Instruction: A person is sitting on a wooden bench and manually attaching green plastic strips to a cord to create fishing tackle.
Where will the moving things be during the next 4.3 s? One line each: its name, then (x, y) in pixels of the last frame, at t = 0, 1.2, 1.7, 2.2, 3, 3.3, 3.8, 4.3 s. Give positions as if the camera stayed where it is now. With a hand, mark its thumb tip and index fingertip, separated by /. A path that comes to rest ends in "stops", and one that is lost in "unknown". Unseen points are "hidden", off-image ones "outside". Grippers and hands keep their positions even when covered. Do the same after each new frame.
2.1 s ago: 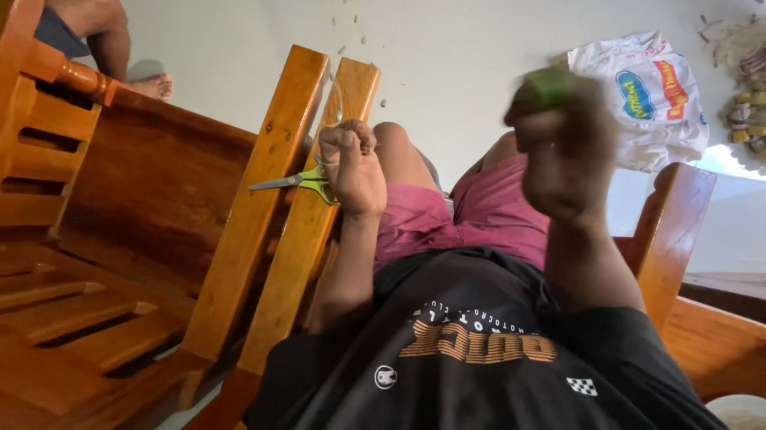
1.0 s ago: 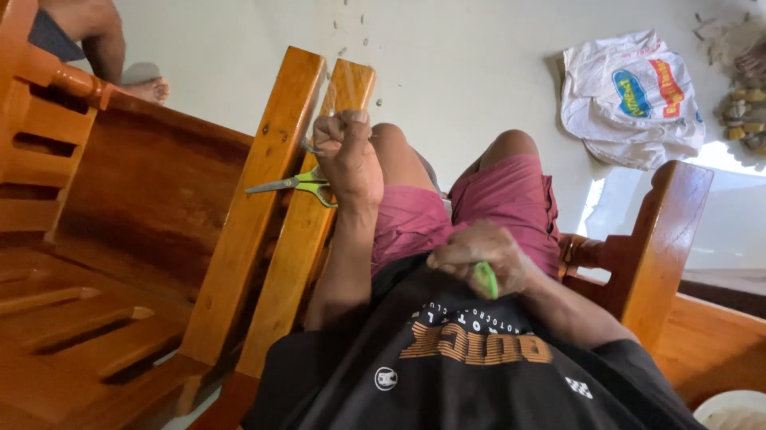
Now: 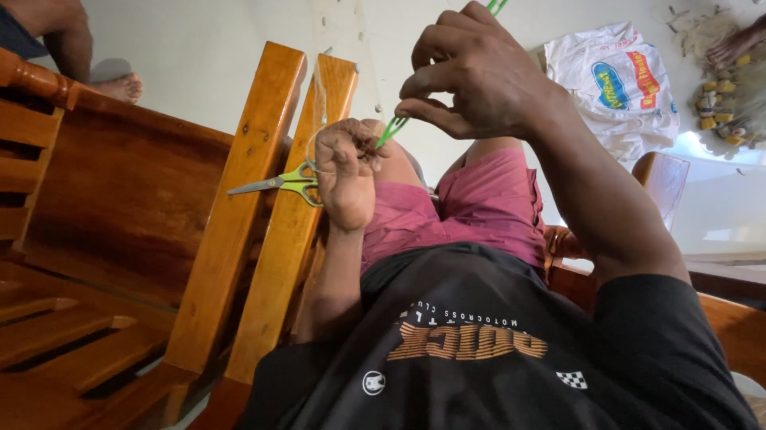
green plastic netting needle: (440, 69) (422, 189) (622, 324) (498, 261) (423, 107) (399, 122) (471, 85) (438, 80)
thin cord with netting and sinkers: (326, 117) (325, 100) (314, 109) (324, 113) stops
left hand: (343, 149)/(354, 154) (335, 120)/(346, 128) (366, 135)/(336, 133) (337, 123)/(338, 138) (337, 128)/(339, 143) (341, 129)/(341, 141) (352, 156)/(335, 145) (362, 157)/(343, 148)
right hand: (393, 112)/(405, 100) (461, 227)/(433, 217) (687, 346)/(659, 348) (494, 246)/(502, 212) (385, 123)/(378, 116) (384, 133)/(371, 116) (462, 123)/(463, 97) (402, 104)/(382, 103)

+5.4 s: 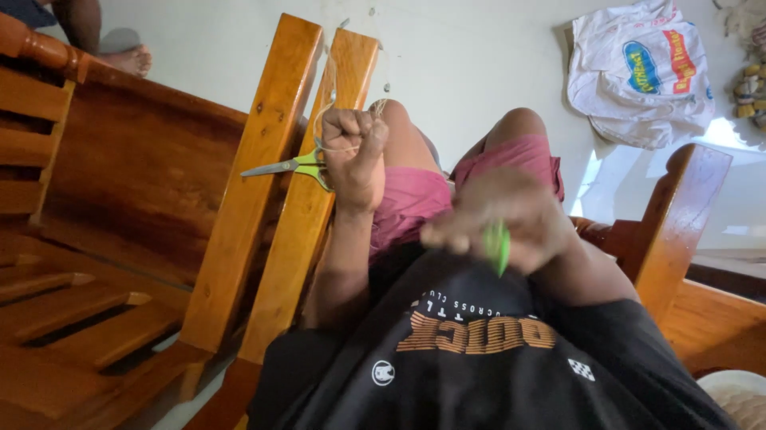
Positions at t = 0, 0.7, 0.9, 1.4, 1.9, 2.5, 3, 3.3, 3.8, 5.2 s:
green plastic netting needle: (497, 241) (502, 234) (459, 207) (450, 105) (400, 114) (452, 159) (545, 223) (576, 166) (448, 128) (538, 146)
thin cord with netting and sinkers: (333, 102) (339, 100) (338, 93) (340, 95) (366, 89) (353, 87) (351, 90) (353, 94) (351, 95) (339, 94)
left hand: (382, 126)/(354, 131) (394, 131)/(354, 133) (344, 135)/(347, 126) (325, 133)/(356, 134) (341, 114)/(379, 124) (389, 125)/(369, 120) (396, 125)/(369, 129) (395, 124)/(366, 131) (380, 132)/(359, 131) (379, 128)/(349, 130)
right hand: (471, 239)/(443, 239) (458, 286)/(416, 257) (460, 245)/(422, 217) (415, 112)/(416, 99) (384, 139)/(373, 116) (437, 186)/(444, 159) (505, 242)/(479, 214) (528, 148)/(519, 148) (439, 127)/(431, 118) (523, 162)/(533, 142)

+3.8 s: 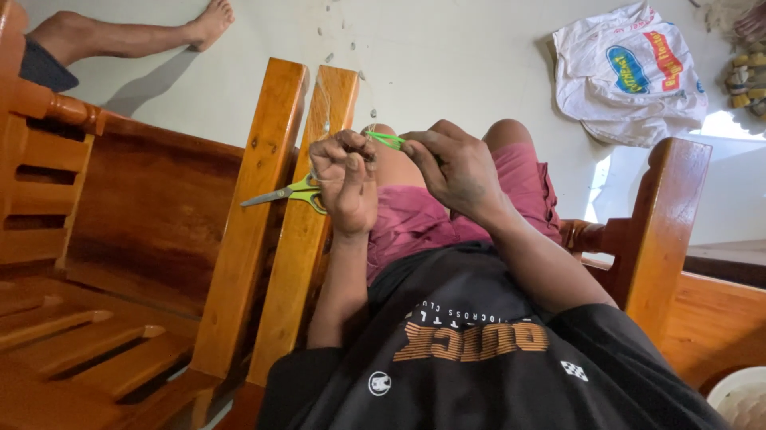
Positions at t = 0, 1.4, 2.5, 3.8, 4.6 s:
green plastic netting needle: (419, 146) (504, 155) (398, 137) (447, 229) (465, 250)
thin cord with netting and sinkers: (328, 124) (318, 124) (321, 129) (313, 134) (305, 135)
left hand: (356, 155)/(339, 156) (357, 151)/(330, 155) (315, 163)/(327, 159) (335, 160)/(323, 168) (338, 154)/(322, 168)
right hand: (410, 145)/(404, 138) (493, 171)/(500, 152) (380, 145)/(378, 133) (433, 231)/(415, 225) (438, 261)/(417, 258)

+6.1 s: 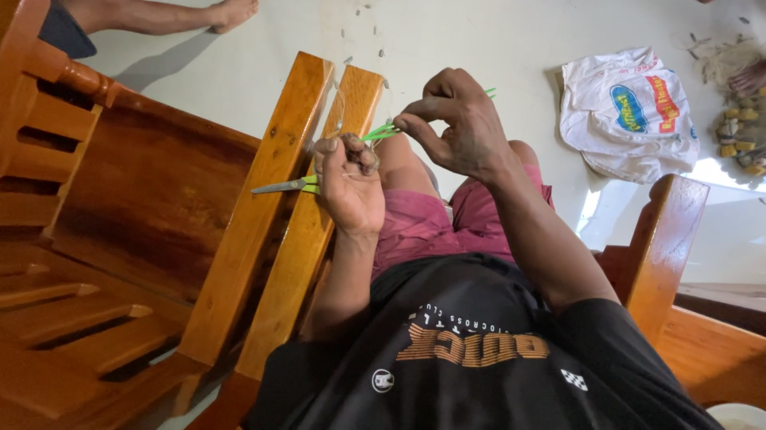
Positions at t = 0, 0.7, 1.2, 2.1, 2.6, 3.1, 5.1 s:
green plastic netting needle: (429, 115) (356, 138) (454, 71) (454, 243) (410, 247) (471, 120) (609, 346)
thin cord with netting and sinkers: (339, 125) (351, 114) (345, 119) (345, 121) (342, 120) (338, 126) (349, 111)
left hand: (338, 144)/(338, 150) (354, 143)/(361, 147) (350, 138)/(348, 148) (372, 133)/(349, 157) (328, 137)/(331, 143) (345, 150)/(346, 152) (405, 136)/(379, 132)
right hand: (396, 121)/(400, 114) (357, 146)/(345, 132) (447, 83)/(445, 52) (433, 250)/(418, 246) (397, 260)/(395, 247) (432, 138)/(430, 117) (603, 316)/(568, 314)

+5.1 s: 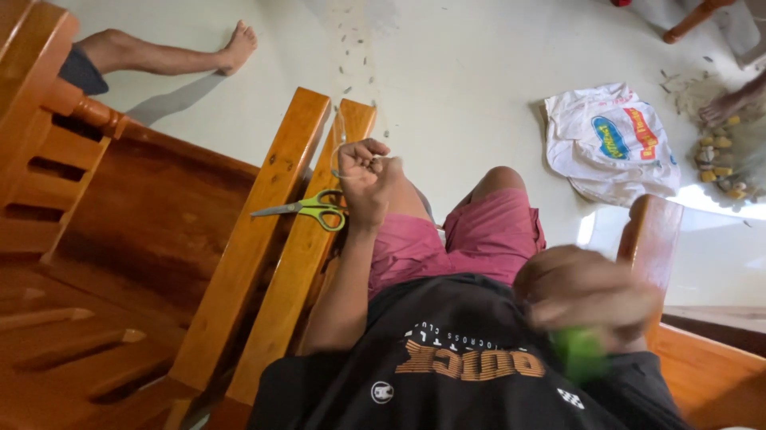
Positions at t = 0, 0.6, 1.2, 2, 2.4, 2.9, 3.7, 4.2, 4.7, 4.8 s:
green plastic netting needle: (577, 340) (451, 114) (393, 163) (437, 176) (406, 126) (395, 117) (416, 141) (422, 217) (438, 144) (437, 145)
thin cord with netting and sinkers: (342, 139) (338, 147) (340, 151) (344, 152) (348, 153) (348, 158) (354, 157) (338, 153) stops
left hand: (394, 161)/(369, 157) (350, 161)/(357, 165) (363, 165)/(364, 168) (385, 181)/(361, 185) (386, 180)/(369, 185) (393, 186)/(373, 192) (395, 184)/(375, 191) (357, 174)/(358, 185) (350, 174)/(355, 177) (353, 174)/(360, 178)
right hand: (568, 311)/(542, 314) (424, 130)/(403, 131) (391, 163)/(369, 148) (418, 192)/(423, 195) (383, 145)/(362, 132) (371, 128)/(353, 132) (386, 143)/(375, 140) (422, 247)/(416, 223) (399, 157)/(401, 145) (398, 157)/(401, 146)

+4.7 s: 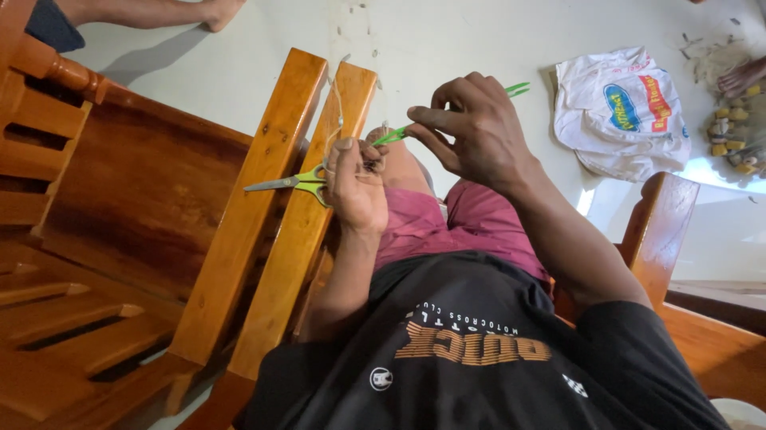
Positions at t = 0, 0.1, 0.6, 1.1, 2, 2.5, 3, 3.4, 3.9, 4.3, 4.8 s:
green plastic netting needle: (451, 115) (449, 116) (407, 134) (581, 43) (470, 259) (450, 236) (457, 86) (435, 107) (443, 221) (496, 161) (474, 207)
thin cord with netting and sinkers: (340, 123) (338, 123) (353, 118) (359, 114) (344, 124) (352, 122) (334, 126) (353, 118) (363, 111) (361, 114) (354, 116)
left hand: (353, 146)/(358, 149) (356, 146)/(363, 150) (383, 139)/(387, 139) (370, 137)/(382, 150) (386, 138)/(361, 160) (387, 142)/(365, 149) (352, 147)/(360, 154) (370, 137)/(380, 146) (391, 127)/(399, 138) (383, 131)/(387, 141) (373, 132)/(376, 141)
right hand: (407, 129)/(410, 115) (406, 128)/(409, 115) (410, 156)/(401, 113) (612, 51)/(691, 11) (450, 261)/(432, 251) (445, 267)/(436, 223) (397, 119)/(405, 103) (402, 157)/(399, 115) (437, 226)/(435, 243) (470, 174)/(477, 149) (449, 212)/(446, 203)

